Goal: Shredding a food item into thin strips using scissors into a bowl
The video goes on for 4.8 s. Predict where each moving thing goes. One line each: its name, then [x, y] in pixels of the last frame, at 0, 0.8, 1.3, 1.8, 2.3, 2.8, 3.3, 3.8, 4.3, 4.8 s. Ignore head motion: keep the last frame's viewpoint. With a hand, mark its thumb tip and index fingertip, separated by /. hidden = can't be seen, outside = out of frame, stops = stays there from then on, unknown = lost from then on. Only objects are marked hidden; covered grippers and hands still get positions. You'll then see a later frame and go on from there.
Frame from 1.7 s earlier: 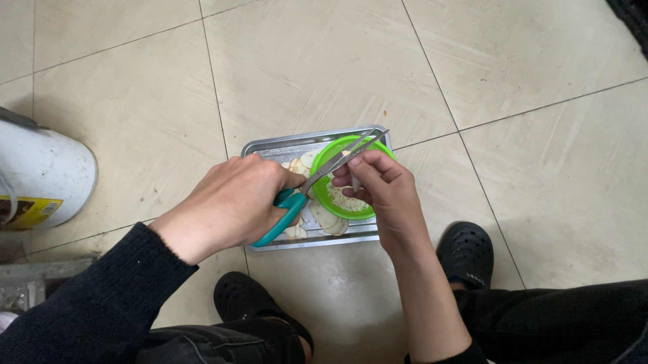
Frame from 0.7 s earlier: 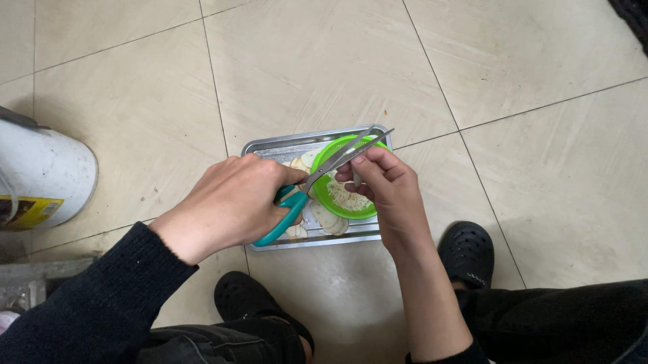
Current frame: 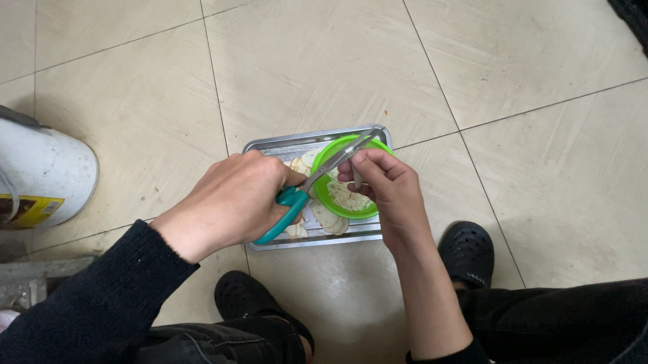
teal-handled scissors: [308, 186] [308, 188] [307, 188] [307, 189] [300, 192] [255, 187] [209, 240] [179, 279] [212, 261] [212, 261]
metal tray with food slices: [317, 188] [317, 188] [317, 188] [317, 188] [317, 188] [317, 188] [317, 188] [317, 188] [317, 188] [299, 248]
left hand: [299, 212]/[287, 210] [300, 213]/[277, 218] [300, 215]/[275, 224] [300, 216]/[279, 220] [289, 216]/[279, 216] [238, 174]/[251, 149] [195, 242]/[203, 232] [191, 300]/[189, 292] [223, 280]/[231, 242] [183, 262]/[190, 261]
right hand: [355, 158]/[352, 160] [354, 159]/[351, 161] [353, 159]/[351, 161] [353, 159]/[350, 160] [348, 162]/[347, 162] [353, 184]/[351, 176] [377, 152]/[378, 152] [351, 137]/[361, 144] [352, 223]/[348, 226] [389, 243]/[378, 251]

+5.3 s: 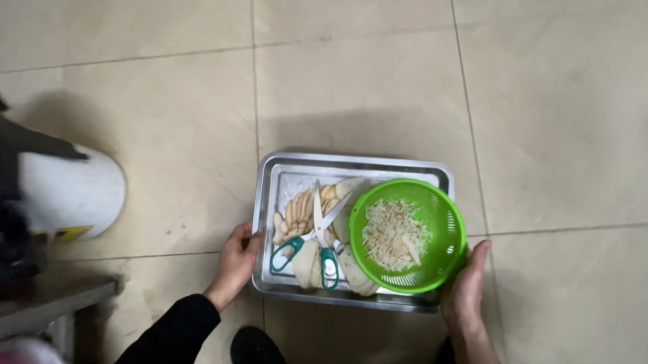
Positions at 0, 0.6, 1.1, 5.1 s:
teal-handled scissors: [319, 232] [169, 327] outside hidden
metal tray with food slices: [353, 231] [240, 249] [114, 320] hidden
green plastic colander bowl: [407, 236] [290, 200] [99, 259] hidden
left hand: [258, 237]/[259, 226] outside outside outside
right hand: [492, 247]/[450, 236] [325, 185]/[304, 186] [50, 241]/[79, 233] unknown

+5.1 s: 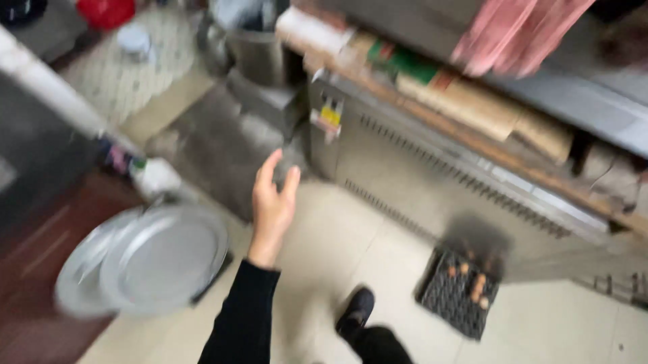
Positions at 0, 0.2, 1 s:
left hand: [298, 173]/[282, 155] [296, 155]/[292, 138] outside

